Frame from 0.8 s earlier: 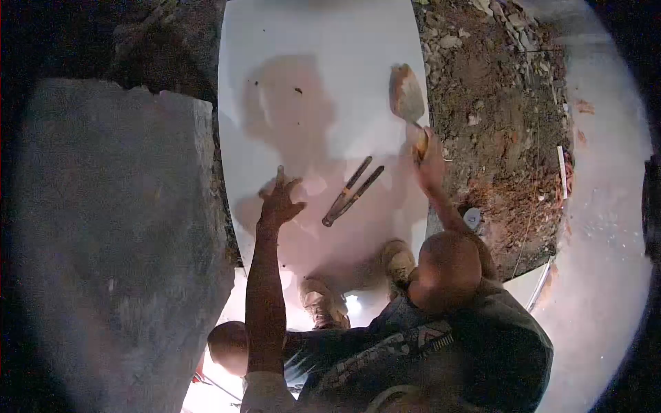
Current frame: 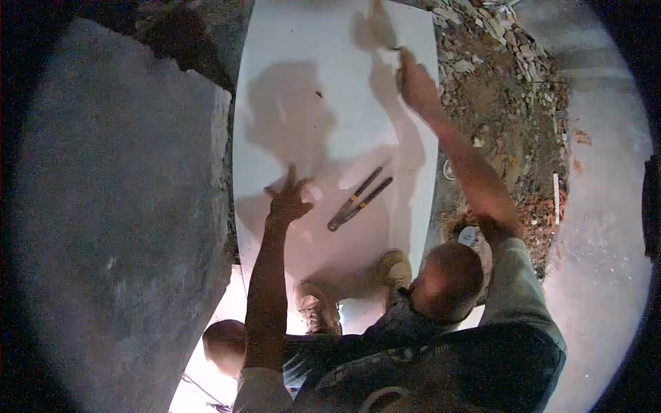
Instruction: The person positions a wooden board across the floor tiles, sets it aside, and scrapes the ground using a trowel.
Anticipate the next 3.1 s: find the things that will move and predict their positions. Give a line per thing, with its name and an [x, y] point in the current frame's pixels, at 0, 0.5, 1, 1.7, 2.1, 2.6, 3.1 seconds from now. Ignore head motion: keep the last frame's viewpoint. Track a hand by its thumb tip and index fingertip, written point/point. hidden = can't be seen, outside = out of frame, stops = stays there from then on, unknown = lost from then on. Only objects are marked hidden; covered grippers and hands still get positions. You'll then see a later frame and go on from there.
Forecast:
trowel with wooden handle: [393, 45] [444, 83] [397, 157] [384, 109] [377, 93] stops
left hand: [312, 207]/[310, 179] [310, 206]/[307, 182] [308, 207]/[307, 181] [309, 207]/[307, 180] [308, 208]/[306, 181] [310, 208]/[307, 181] [293, 293]/[286, 264]
right hand: [396, 76]/[403, 58] [430, 104]/[434, 93] [420, 186]/[415, 167] [394, 138]/[401, 117] [386, 123]/[394, 102] [413, 227]/[420, 211] [473, 334]/[473, 329]

